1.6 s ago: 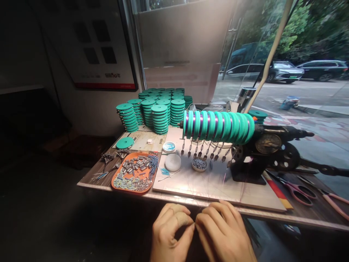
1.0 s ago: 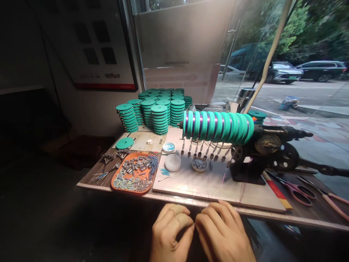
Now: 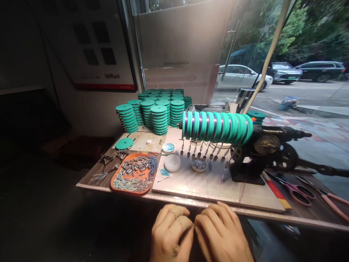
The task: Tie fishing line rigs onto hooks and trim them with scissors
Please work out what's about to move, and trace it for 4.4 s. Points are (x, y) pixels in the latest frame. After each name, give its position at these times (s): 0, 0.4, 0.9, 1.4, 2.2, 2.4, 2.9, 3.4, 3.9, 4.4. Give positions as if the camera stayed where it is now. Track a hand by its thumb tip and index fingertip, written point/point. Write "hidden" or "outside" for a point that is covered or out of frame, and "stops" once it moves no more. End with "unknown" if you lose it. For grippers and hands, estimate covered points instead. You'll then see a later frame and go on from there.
thin fishing line rig with small blue sleeve: (194, 223) (194, 224) (195, 222) (193, 221) (194, 221) (192, 219) (195, 220) (195, 220) (196, 220) (195, 216)
left hand: (187, 222)/(194, 231) (186, 225)/(194, 231) (187, 222)/(194, 229) (186, 220)/(194, 227) (187, 221)/(192, 225) (188, 220)/(194, 221) (191, 220)/(194, 225) (190, 220)/(194, 225) (191, 223)/(194, 227) (193, 219)/(195, 224)

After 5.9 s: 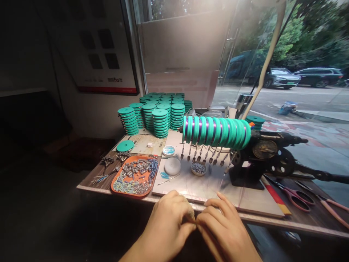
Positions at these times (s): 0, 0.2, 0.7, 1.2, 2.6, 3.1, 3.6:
thin fishing line rig with small blue sleeve: (196, 222) (196, 222) (195, 219) (200, 213) hidden hidden (200, 205)
left hand: (191, 226)/(192, 228) (193, 226)/(192, 227) (196, 229)/(195, 218) (196, 217)/(196, 220) unknown
right hand: (204, 221)/(198, 229) (204, 221)/(198, 229) (207, 217)/(199, 225) (210, 215)/(202, 218) unknown

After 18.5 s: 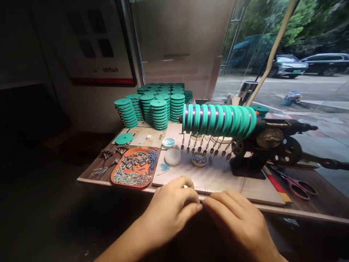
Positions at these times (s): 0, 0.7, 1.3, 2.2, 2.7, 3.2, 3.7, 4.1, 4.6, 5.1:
thin fishing line rig with small blue sleeve: (202, 202) (201, 202) (198, 203) (193, 205) (191, 198) (192, 200) stops
small metal swivel: hidden hidden hidden hidden hidden hidden (144, 176) (174, 195) (184, 200) (187, 200)
left hand: (200, 205)/(202, 209) (199, 206)/(199, 207) (195, 206)/(196, 208) (186, 204)/(186, 209) (146, 180)/(149, 180) (145, 179)/(146, 182) (141, 176)/(148, 170) (169, 194)/(169, 180) (178, 199)/(183, 185) (183, 203)/(189, 190)
right hand: (214, 206)/(203, 205) (209, 204)/(200, 207) (208, 204)/(198, 208) (202, 208)/(196, 207) (199, 206)/(195, 203) (198, 209)/(194, 205) (198, 206)/(194, 204) (200, 208)/(197, 208) (203, 208)/(198, 209) (201, 206)/(194, 208)

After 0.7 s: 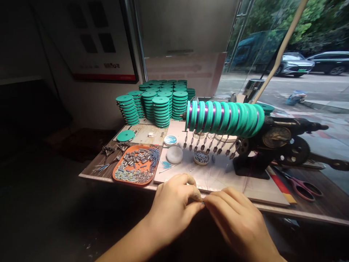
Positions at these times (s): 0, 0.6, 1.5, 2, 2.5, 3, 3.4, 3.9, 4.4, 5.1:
thin fishing line rig with small blue sleeve: (203, 201) (200, 202) (195, 203) (194, 197) (195, 199) (194, 198) (194, 200) (195, 200) (192, 199) (196, 192)
small metal swivel: hidden hidden hidden hidden hidden (146, 173) (176, 193) (187, 198) (189, 199) hidden
left hand: (201, 204)/(202, 205) (198, 205)/(198, 207) (189, 202)/(189, 208) (147, 177)/(151, 177) (147, 176)/(148, 179) (142, 173)/(150, 168) (171, 191)/(172, 178) (180, 197)/(185, 183) (185, 201)/(192, 188) (183, 178)/(194, 167)
right hand: (212, 203)/(203, 206) (211, 203)/(201, 207) (205, 207)/(198, 205) (202, 205)/(197, 202) (201, 207)/(197, 204) (200, 204)/(196, 203) (203, 207)/(200, 207) (205, 207)/(201, 207) (204, 205)/(196, 207) (205, 199)/(200, 199)

